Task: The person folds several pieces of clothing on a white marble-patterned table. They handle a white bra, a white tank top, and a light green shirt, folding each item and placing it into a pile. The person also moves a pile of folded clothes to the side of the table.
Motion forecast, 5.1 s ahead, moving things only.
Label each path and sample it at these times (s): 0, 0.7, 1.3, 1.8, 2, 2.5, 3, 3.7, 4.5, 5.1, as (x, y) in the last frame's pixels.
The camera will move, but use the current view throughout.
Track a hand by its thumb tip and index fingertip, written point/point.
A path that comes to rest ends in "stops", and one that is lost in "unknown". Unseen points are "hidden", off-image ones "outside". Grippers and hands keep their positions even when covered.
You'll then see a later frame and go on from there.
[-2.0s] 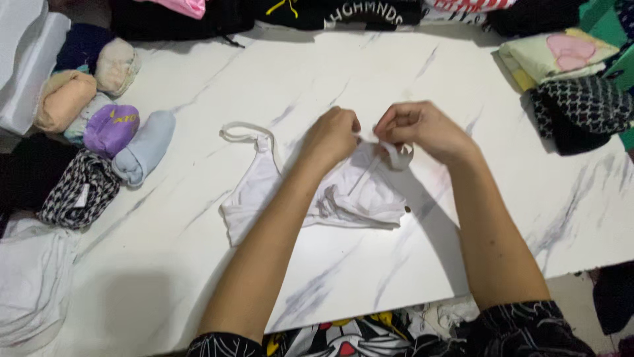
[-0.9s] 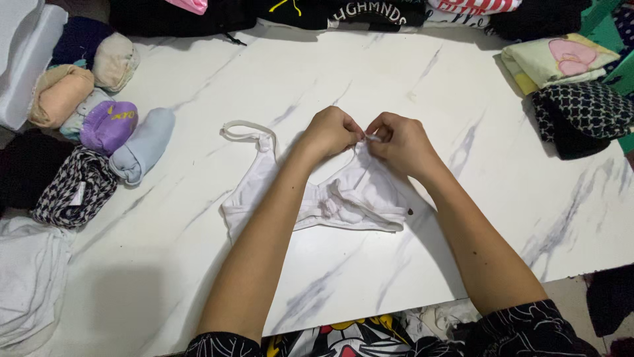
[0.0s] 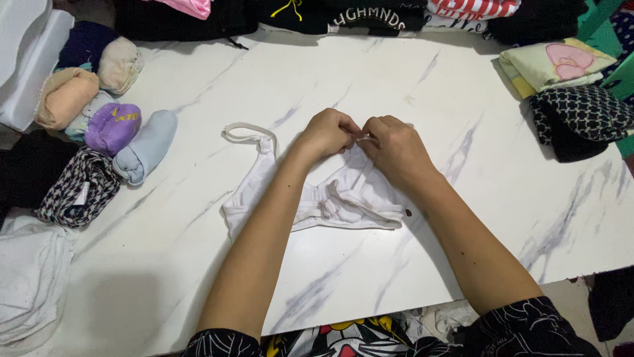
left hand: (351, 142)/(358, 136) (350, 118)/(338, 103) (363, 92)/(360, 80) (382, 141)/(369, 120) (370, 139)/(360, 111) (390, 257)/(378, 196) (391, 269)/(379, 211) (358, 144)/(364, 130) (367, 137)/(362, 136) (359, 137)/(361, 133)
right hand: (362, 146)/(369, 139) (359, 145)/(362, 132) (380, 124)/(378, 107) (384, 113)/(378, 112) (386, 105)/(380, 104) (396, 110)/(396, 80) (380, 127)/(371, 112) (363, 114)/(354, 107) (378, 135)/(380, 132) (379, 142)/(374, 136)

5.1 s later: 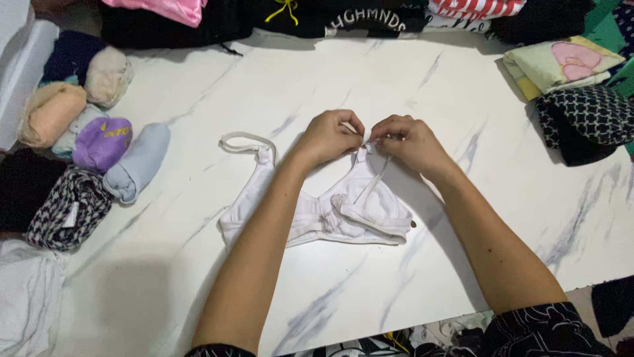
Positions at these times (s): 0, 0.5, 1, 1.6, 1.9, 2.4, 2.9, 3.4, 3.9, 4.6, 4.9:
white bra with thin straps: (319, 211) (319, 206) (322, 205) (315, 199) (314, 193) (314, 209) (325, 251) (332, 256) (330, 260) (323, 255) (321, 255)
left hand: (358, 143)/(360, 138) (357, 132)/(349, 115) (365, 143)/(361, 135) (318, 127)/(312, 124) (325, 122)/(320, 117) (402, 262)/(376, 192) (409, 324)/(390, 242) (369, 185)/(357, 171) (370, 185)/(362, 184) (357, 177)/(359, 164) (370, 173)/(367, 172)
right hand: (378, 147)/(372, 142) (377, 140)/(379, 125) (372, 132)/(376, 126) (398, 140)/(392, 126) (401, 129)/(399, 117) (372, 97)/(374, 77) (379, 150)/(364, 133) (380, 181)/(365, 166) (383, 161)/(380, 156) (380, 163)/(374, 157) (379, 157)/(376, 148)

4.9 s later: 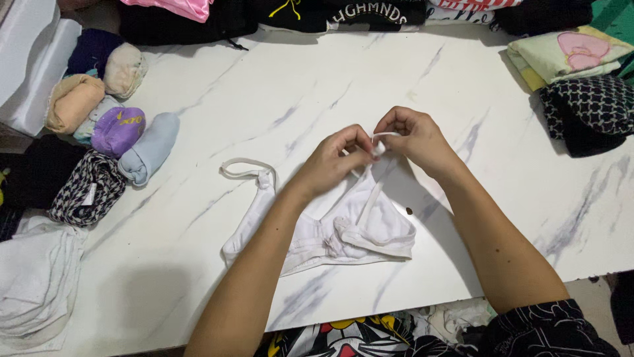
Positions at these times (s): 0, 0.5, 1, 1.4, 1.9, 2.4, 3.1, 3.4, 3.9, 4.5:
white bra with thin straps: (322, 235) (322, 234) (322, 233) (321, 231) (321, 229) (322, 229) (319, 228) (314, 219) stops
left hand: (372, 155)/(369, 155) (356, 158)/(356, 146) (361, 156)/(354, 145) (362, 159)/(348, 148) (359, 158)/(345, 150) (355, 148)/(354, 134) (348, 146)/(348, 143) (326, 129)/(334, 122) (358, 133)/(348, 123) (317, 178)/(320, 172)
right hand: (382, 141)/(380, 133) (368, 150)/(363, 147) (366, 162)/(364, 141) (378, 142)/(361, 135) (363, 140)/(361, 142) (366, 138)/(363, 129) (362, 147)/(358, 143) (371, 151)/(368, 147) (360, 153)/(356, 149) (379, 185)/(369, 178)

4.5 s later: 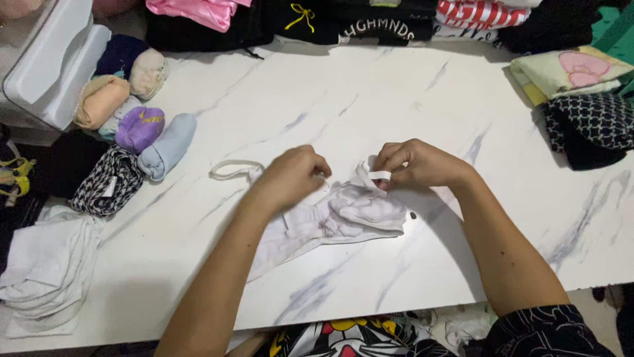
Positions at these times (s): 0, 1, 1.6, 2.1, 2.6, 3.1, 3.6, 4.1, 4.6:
white bra with thin straps: (317, 218) (311, 217) (329, 212) (272, 209) (295, 218) (285, 233) (36, 292) outside outside
right hand: (381, 188)/(372, 181) (395, 149)/(391, 144) (393, 194)/(407, 192) (297, 235)/(283, 225) (295, 170)/(295, 135) (281, 231)/(268, 182) (25, 264)/(34, 203) outside outside

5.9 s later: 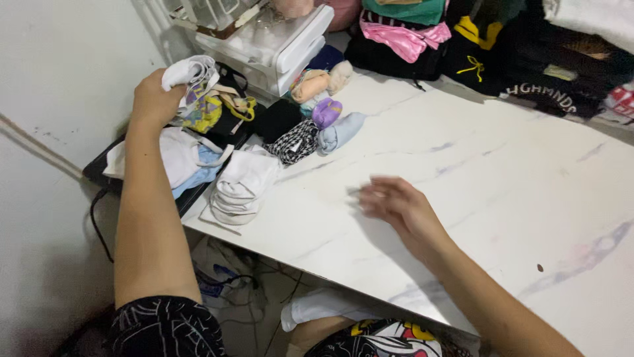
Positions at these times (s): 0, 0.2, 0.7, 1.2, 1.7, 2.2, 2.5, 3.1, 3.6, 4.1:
folded white padded bra: (188, 75) (194, 81) (194, 97) (158, 65) (161, 155) (160, 136) (200, 117) stops
left hand: (189, 89)/(179, 75) (202, 104)/(180, 81) (199, 122)/(186, 96) (150, 79)/(142, 66) (188, 171)/(169, 141) (229, 149)/(200, 120) (269, 147)/(225, 104) outside outside outside
right hand: (380, 194)/(368, 181) (326, 141)/(312, 130) (272, 147)/(266, 145) (281, 209)/(281, 207) (276, 109)/(286, 107) (286, 25)/(285, 19) (347, 103)/(344, 93) outside outside outside

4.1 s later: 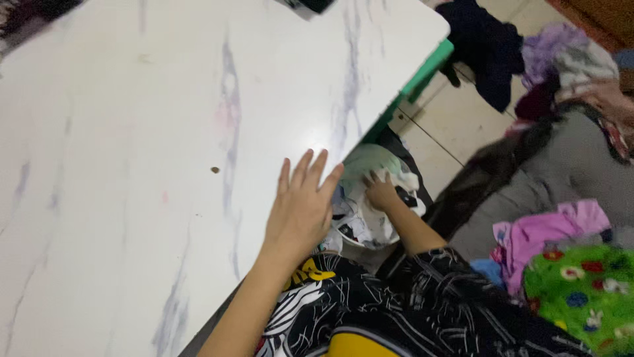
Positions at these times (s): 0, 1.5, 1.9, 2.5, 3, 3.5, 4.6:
white cropped tank top: (369, 203) hidden outside (90, 293) outside outside outside
right hand: (365, 193)/(361, 180) (394, 99)/(388, 105) (188, 49)/(181, 23) (284, 151)/(278, 140) (93, 272)/(83, 251) (84, 264)/(39, 256) (14, 286)/outside

